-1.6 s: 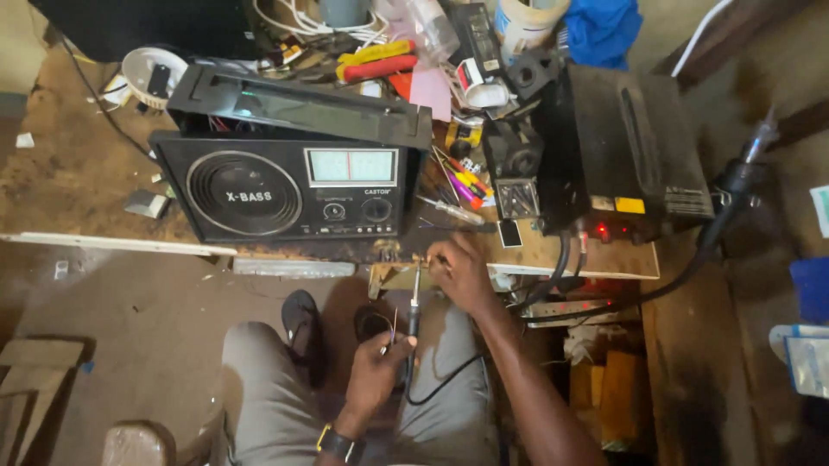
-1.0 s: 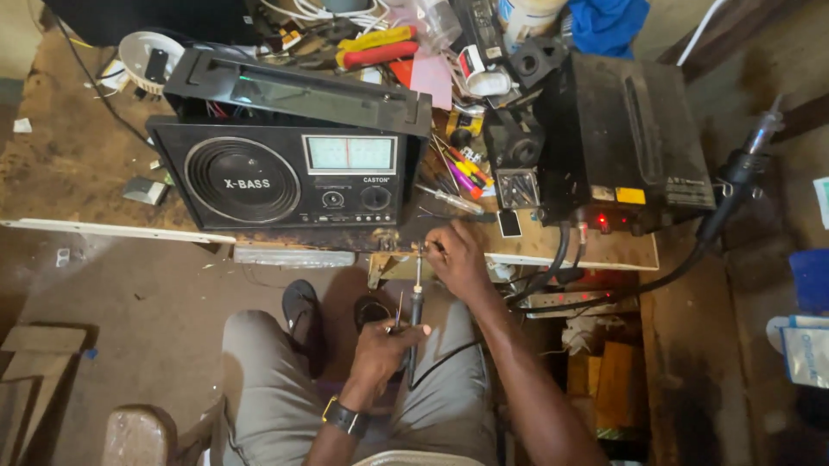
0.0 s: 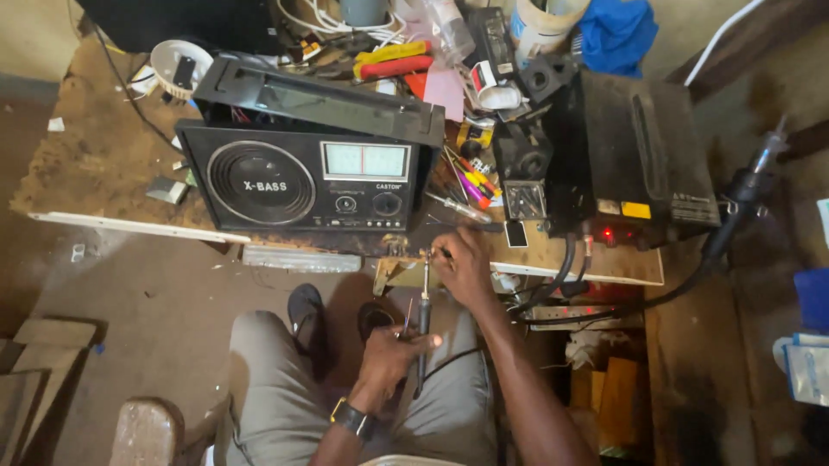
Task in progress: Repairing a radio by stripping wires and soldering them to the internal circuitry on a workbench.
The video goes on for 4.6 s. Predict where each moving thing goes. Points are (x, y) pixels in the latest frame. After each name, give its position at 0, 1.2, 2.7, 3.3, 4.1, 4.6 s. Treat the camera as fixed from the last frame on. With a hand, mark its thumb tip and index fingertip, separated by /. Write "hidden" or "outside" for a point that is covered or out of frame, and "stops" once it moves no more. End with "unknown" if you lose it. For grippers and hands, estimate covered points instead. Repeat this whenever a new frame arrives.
soldering iron: (425, 315) (425, 313) (418, 315) (415, 318) (412, 319) (408, 321)
short wire with small metal connector: (407, 318) (412, 318) (400, 323) (391, 321) stops
left hand: (440, 339)/(424, 346) (444, 337)/(432, 341) (421, 335)/(421, 351) (409, 328)/(421, 345) (405, 332)/(420, 344) (399, 335)/(415, 347)

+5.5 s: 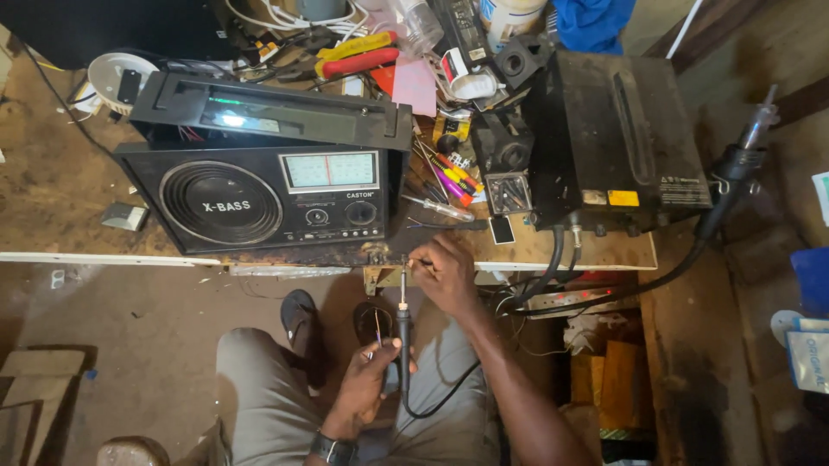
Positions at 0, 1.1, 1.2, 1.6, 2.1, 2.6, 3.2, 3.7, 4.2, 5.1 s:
soldering iron: (403, 326) (404, 325) (402, 324) (402, 325) (404, 325) (403, 322) (403, 321) (399, 325) (381, 315) (402, 322)
left hand: (398, 341)/(411, 353) (403, 342)/(403, 346) (404, 342)/(402, 346) (406, 341)/(399, 347) (409, 342)/(397, 349) (410, 340)/(398, 349) (415, 341)/(400, 347) (406, 350)/(400, 357) (394, 341)/(373, 351) (418, 340)/(410, 357)
right hand: (416, 260)/(415, 258) (420, 259)/(417, 258) (422, 261)/(418, 259) (422, 261)/(416, 257) (417, 261)/(417, 258) (416, 257)/(417, 255) (418, 257)/(414, 255) (544, 292)/(542, 285) (693, 375)/(691, 372) (425, 436)/(419, 438)

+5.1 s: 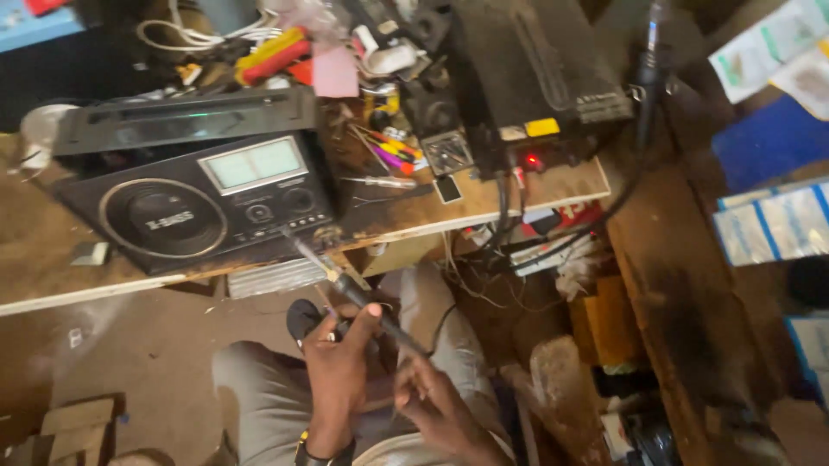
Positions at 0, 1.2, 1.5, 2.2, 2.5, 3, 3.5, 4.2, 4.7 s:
soldering iron: (356, 294) (387, 314) (382, 314) (386, 297) (369, 302) (401, 278) (457, 270) (415, 295) (414, 324)
black three-pin plug with red fuse holder: hidden (353, 359) (349, 356) (355, 341) (338, 350) (151, 340) (59, 280) (52, 284) (52, 284)
short wire with small metal connector: hidden (332, 329) (325, 323) (302, 373) (289, 378) (145, 386) (62, 300) (242, 384) (356, 396)
left hand: (374, 307)/(370, 324) (344, 344)/(343, 335) (334, 341)/(333, 339) (335, 361)/(335, 351) (318, 361)/(317, 361) (159, 363)/(159, 356) (65, 288)/(58, 280) (257, 411)/(221, 382) (353, 414)/(349, 400)
right hand: (399, 394)/(401, 400) (357, 383)/(371, 338) (367, 374)/(376, 347) (366, 366)/(394, 318) (350, 372)/(378, 322) (391, 330)/(413, 293) (456, 315)/(466, 288) (398, 363)/(425, 320) (388, 402)/(414, 359)

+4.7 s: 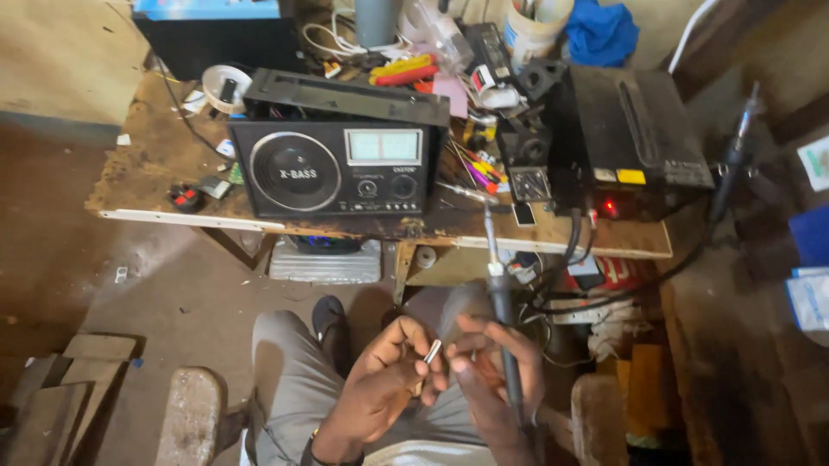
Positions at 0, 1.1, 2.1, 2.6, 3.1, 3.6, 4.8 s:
soldering iron: (500, 300) (498, 304) (480, 311) (473, 315) (469, 321) (460, 319) (467, 331)
short wire with small metal connector: (431, 352) (450, 374) (439, 369) (432, 364) (428, 358) (421, 355) (421, 370)
left hand: (427, 366)/(423, 355) (444, 368)/(452, 379) (426, 373)/(435, 375) (421, 370)/(417, 379) (427, 380)/(428, 358) (423, 374)/(429, 364) (414, 382)/(421, 371)
right hand: (460, 365)/(493, 331) (464, 378)/(493, 336) (455, 382)/(474, 356) (450, 378)/(466, 363) (447, 379)/(461, 374) (440, 375)/(455, 371) (443, 374)/(457, 380)

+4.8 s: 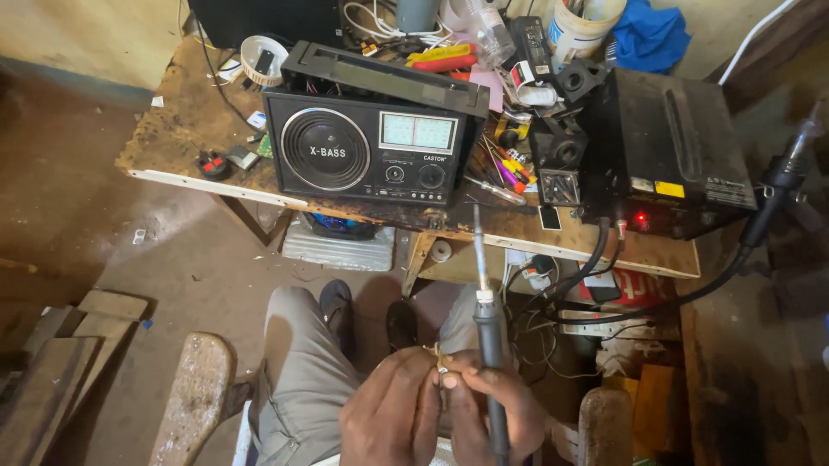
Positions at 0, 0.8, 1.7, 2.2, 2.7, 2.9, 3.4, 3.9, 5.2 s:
soldering iron: (487, 326) (480, 324) (466, 330) (469, 333) (467, 327) (463, 327) (461, 335) (450, 335) (472, 330)
short wire with small metal connector: (438, 360) (441, 358) (434, 358) (429, 360) (426, 359) (425, 359) (429, 358) (420, 353) (433, 374)
left hand: (430, 370)/(438, 361) (436, 366)/(440, 349) (424, 374)/(432, 372) (419, 374)/(427, 377) (425, 373)/(423, 382) (425, 376)/(421, 386) (431, 382)/(428, 390) (426, 374)/(418, 387) (431, 382)/(437, 379)
right hand: (458, 367)/(473, 375) (456, 370)/(464, 369) (449, 383)/(446, 376) (441, 381)/(445, 374) (446, 380)/(447, 370) (439, 385)/(446, 372) (438, 391)/(440, 379) (424, 395)/(427, 376) (449, 389)/(454, 382)

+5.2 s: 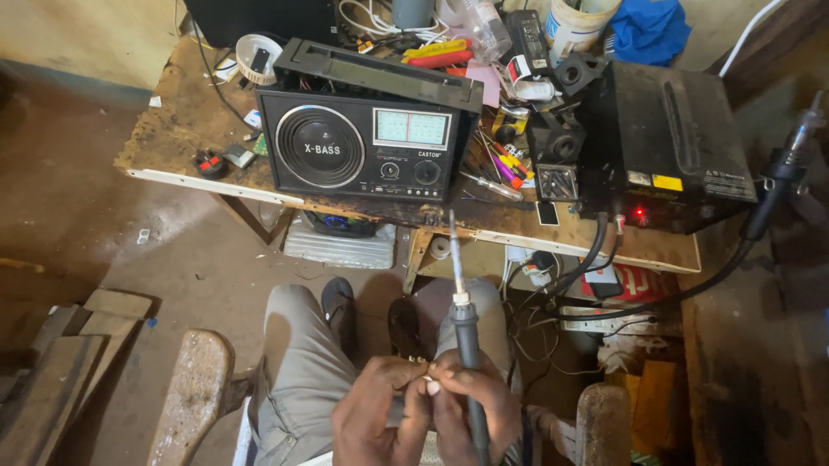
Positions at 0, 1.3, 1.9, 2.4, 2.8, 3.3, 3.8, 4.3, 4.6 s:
soldering iron: (465, 328) (474, 323) (469, 329) (463, 336) (443, 338) (450, 337) (451, 334) (460, 331) (463, 331)
short wire with small metal connector: (425, 371) (426, 352) (428, 355) (425, 361) (417, 364) (416, 368) (417, 375) (422, 377) (422, 369)
left hand: (422, 380)/(429, 377) (435, 386)/(436, 378) (430, 387)/(434, 379) (419, 387)/(428, 381) (407, 387)/(417, 392) (411, 382)/(413, 389) (412, 380)/(417, 388) (416, 379)/(422, 388) (426, 378)/(426, 384)
right hand: (442, 387)/(447, 380) (448, 385)/(466, 381) (448, 394)/(466, 393) (434, 397)/(453, 398) (431, 400)/(437, 401) (432, 400)/(439, 394) (439, 395)/(441, 387) (434, 388)/(446, 386) (440, 391)/(449, 386)

